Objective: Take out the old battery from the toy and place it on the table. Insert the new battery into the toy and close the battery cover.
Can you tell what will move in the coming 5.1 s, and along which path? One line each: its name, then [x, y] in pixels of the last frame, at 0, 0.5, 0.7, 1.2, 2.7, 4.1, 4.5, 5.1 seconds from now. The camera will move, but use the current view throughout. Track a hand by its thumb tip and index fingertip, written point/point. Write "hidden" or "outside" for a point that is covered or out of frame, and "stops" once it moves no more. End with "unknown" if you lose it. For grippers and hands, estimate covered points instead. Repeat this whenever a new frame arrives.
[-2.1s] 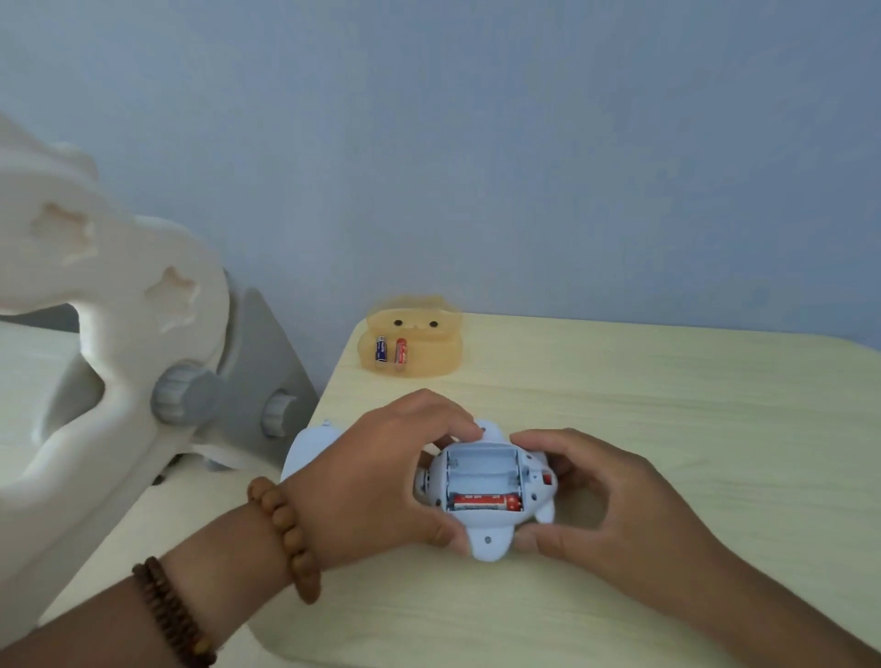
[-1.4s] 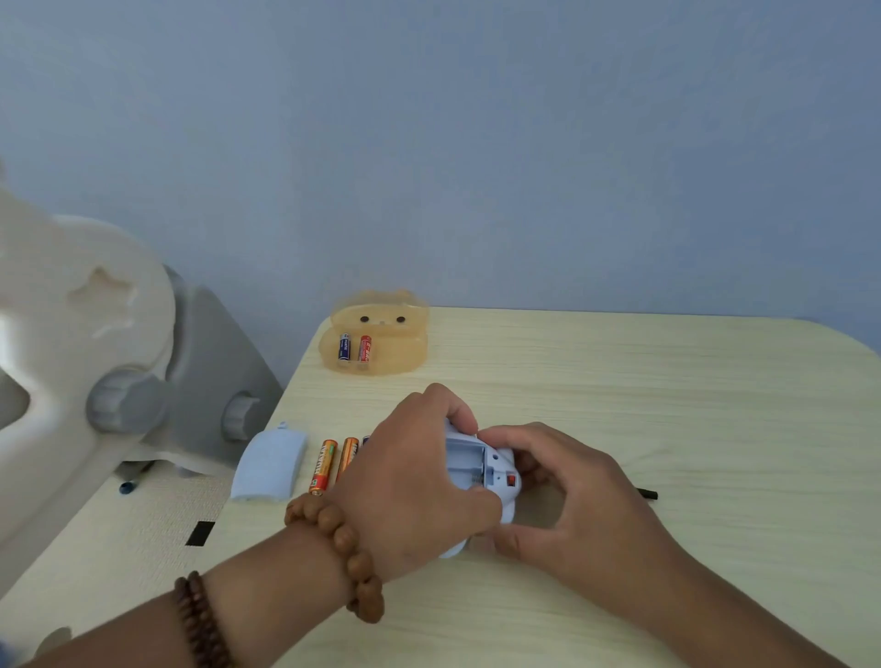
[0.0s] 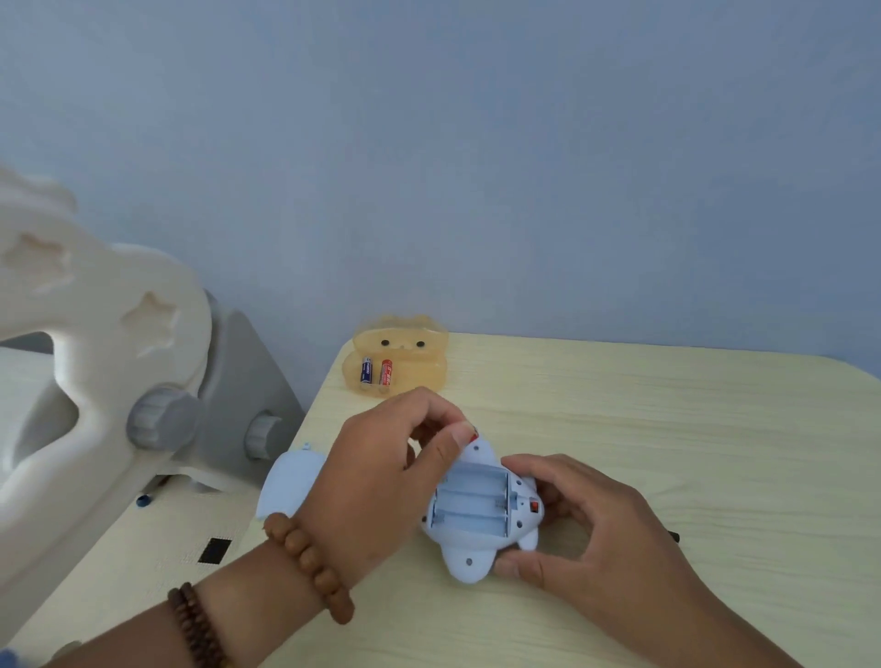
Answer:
red battery: [406, 403] [359, 321] [353, 321] [357, 368] stops
dark blue battery: [397, 473] [397, 473] [397, 473] [397, 473] hidden [478, 476] [478, 474] [463, 482]
left hand: [465, 425]/[469, 436] [365, 303]/[373, 301] [357, 299]/[362, 309] [371, 386]/[368, 361] [468, 416]/[467, 426] [506, 489]/[505, 451] [490, 586]/[498, 433] [491, 587]/[491, 442]
right hand: [494, 571]/[495, 476] [493, 568]/[493, 460] [493, 568]/[492, 458] [494, 570]/[493, 456] [496, 569]/[495, 470] [501, 564]/[495, 465] [501, 563]/[502, 462] [482, 460]/[494, 470]

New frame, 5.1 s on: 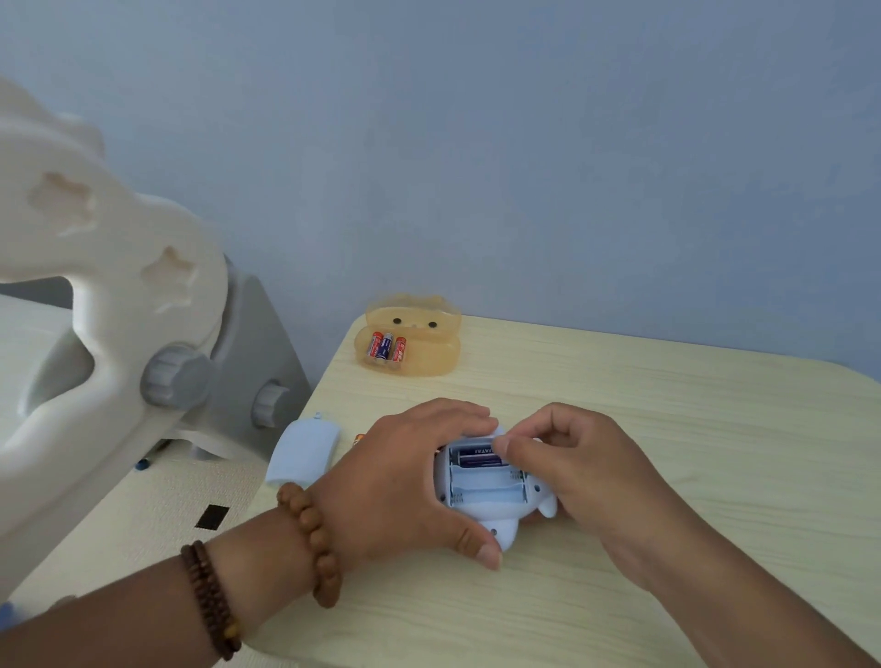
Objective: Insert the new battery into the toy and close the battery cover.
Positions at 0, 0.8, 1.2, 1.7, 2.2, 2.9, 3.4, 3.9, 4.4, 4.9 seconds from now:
orange battery: [359, 438] [359, 438] [359, 438] [359, 451] [448, 444] [480, 464] [487, 474] [490, 473] [480, 477] [488, 477]
left hand: [502, 561]/[507, 421] [503, 562]/[506, 426] [401, 486]/[425, 361] [365, 477]/[398, 406] [446, 456]/[485, 442] [450, 460]/[484, 434] [474, 479]/[483, 455] [455, 476]/[455, 485] [487, 445]/[470, 401] [490, 462]/[482, 415]
right hand: [497, 438]/[508, 449] [499, 525]/[499, 425] [500, 532]/[502, 440] [500, 530]/[501, 439] [502, 532]/[503, 442] [500, 532]/[500, 439] [503, 535]/[501, 441] [504, 534]/[502, 443] [502, 535]/[500, 442] [507, 541]/[505, 444]

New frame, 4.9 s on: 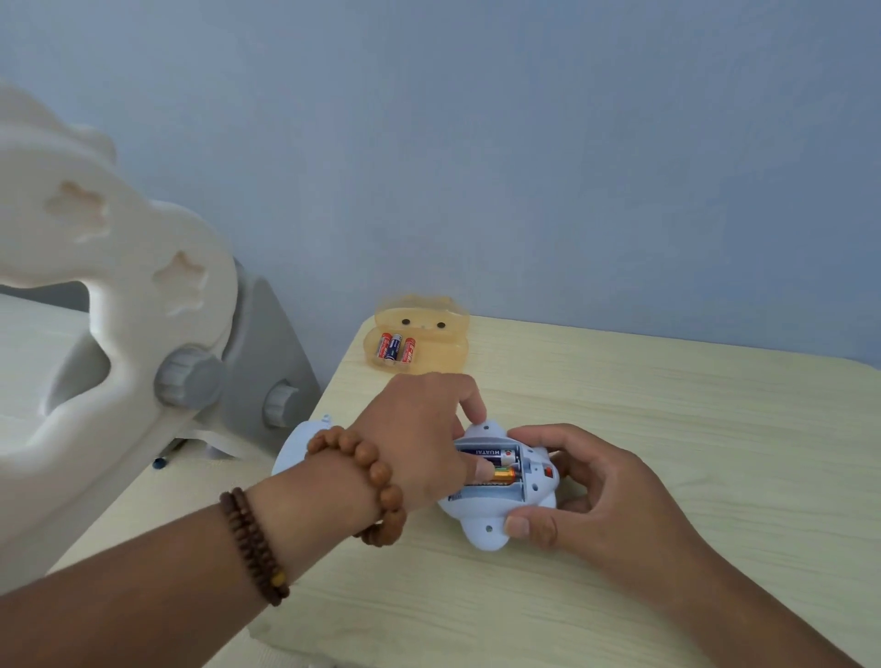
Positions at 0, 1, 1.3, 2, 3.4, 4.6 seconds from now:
orange battery: hidden hidden [444, 447] hidden [488, 498] [506, 501]
left hand: [495, 461]/[487, 414] [428, 394]/[402, 430] [472, 395]/[472, 406] [514, 479]/[514, 467] [509, 544]/[500, 418] [368, 412]/[309, 384]
right hand: [511, 539]/[510, 443] [500, 533]/[506, 441] [500, 532]/[504, 442] [503, 542]/[503, 445] [511, 480]/[497, 431] [512, 540]/[498, 445]

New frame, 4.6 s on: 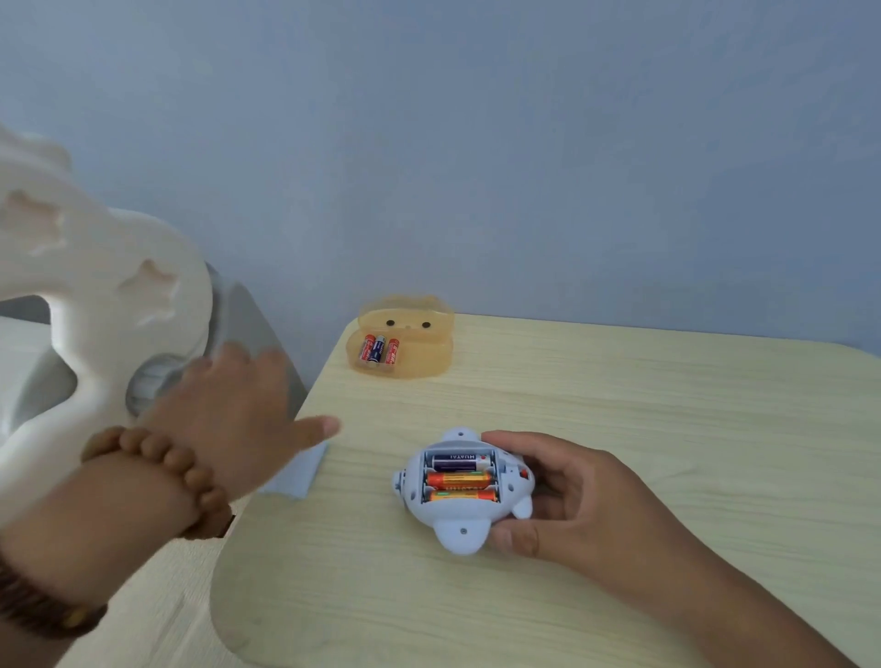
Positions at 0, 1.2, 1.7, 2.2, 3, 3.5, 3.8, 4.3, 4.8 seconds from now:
pale blue battery cover: [296, 468] [443, 443] [458, 469] stops
left hand: [348, 417]/[289, 391] [451, 484]/[468, 400] [472, 507]/[489, 426] [477, 505]/[488, 430] [474, 499]/[486, 438] stops
right hand: [498, 543]/[482, 446] [496, 538]/[485, 455] [497, 539]/[485, 455] [498, 540]/[483, 453] [495, 538]/[482, 451] [500, 520]/[477, 452] [508, 446]/[479, 449] stops

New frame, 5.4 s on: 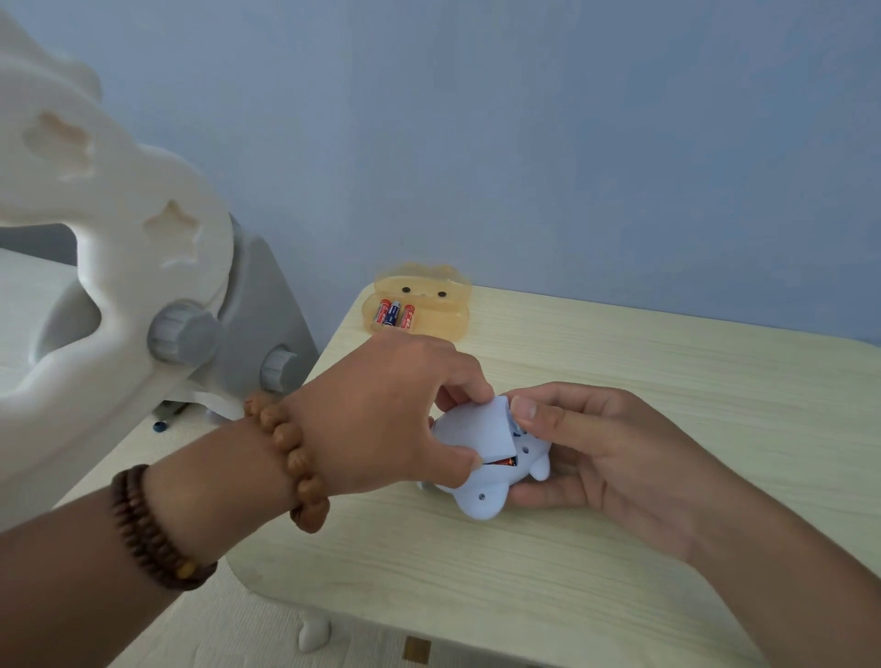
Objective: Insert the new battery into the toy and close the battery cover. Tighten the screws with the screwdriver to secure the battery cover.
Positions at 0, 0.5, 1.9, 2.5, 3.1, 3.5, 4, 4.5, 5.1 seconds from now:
black-handled screwdriver: hidden hidden [644, 491] [594, 422] [552, 415] [551, 392] [559, 401] [562, 396] [561, 405]
left hand: [478, 462]/[492, 406] [478, 465]/[495, 402] [494, 484]/[490, 407] [503, 486]/[495, 409] stops
right hand: [519, 412]/[494, 419] [512, 423]/[492, 413] [637, 502]/[646, 502] [607, 423]/[599, 430] [541, 373]/[528, 378] [558, 394]/[502, 377] [552, 404]/[488, 358] [561, 393]/[482, 342] [546, 410]/[473, 386]

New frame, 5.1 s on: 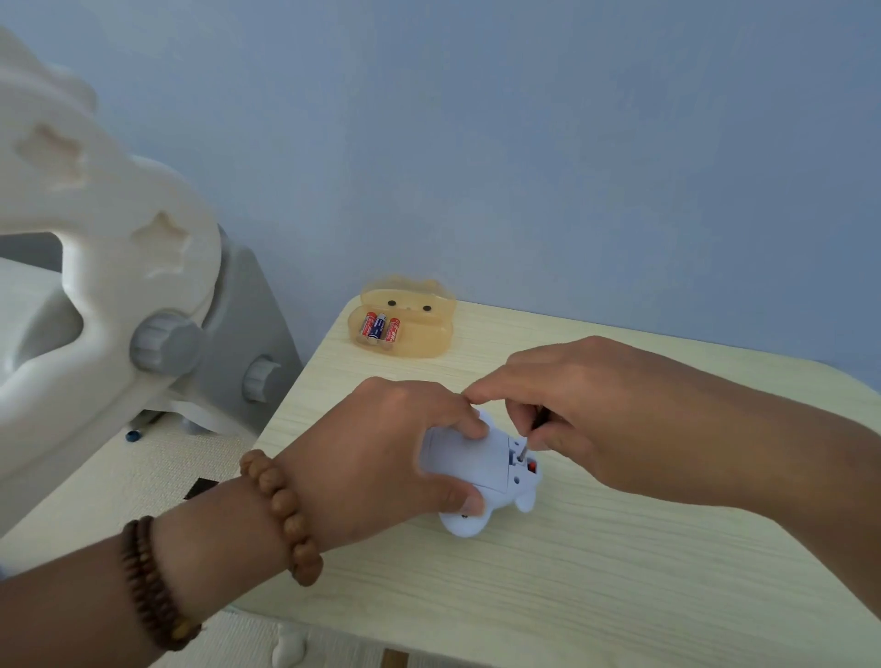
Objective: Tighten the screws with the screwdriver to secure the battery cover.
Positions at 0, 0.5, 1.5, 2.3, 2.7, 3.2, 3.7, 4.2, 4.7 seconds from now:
pale blue airplane toy: [475, 470] [474, 469] [473, 469] [470, 466] [471, 466] [477, 448] [487, 446] [513, 329] [514, 335]
black-handled screwdriver: [538, 420] [540, 414] [543, 417] [640, 446] [625, 490] stops
left hand: [487, 501]/[488, 428] [487, 495]/[485, 426] [488, 496]/[485, 425] [484, 496]/[479, 422] [483, 495]/[477, 426] [492, 488]/[489, 381] [463, 466]/[477, 392] [485, 348]/[500, 308] [489, 356]/[504, 289]
right hand: [525, 425]/[455, 400] [529, 420]/[457, 369] [498, 438]/[457, 381] [612, 440]/[592, 435] [602, 482]/[600, 468] [511, 456]/[498, 421] [506, 507]/[500, 419] [539, 354]/[532, 322] [533, 356]/[530, 321]

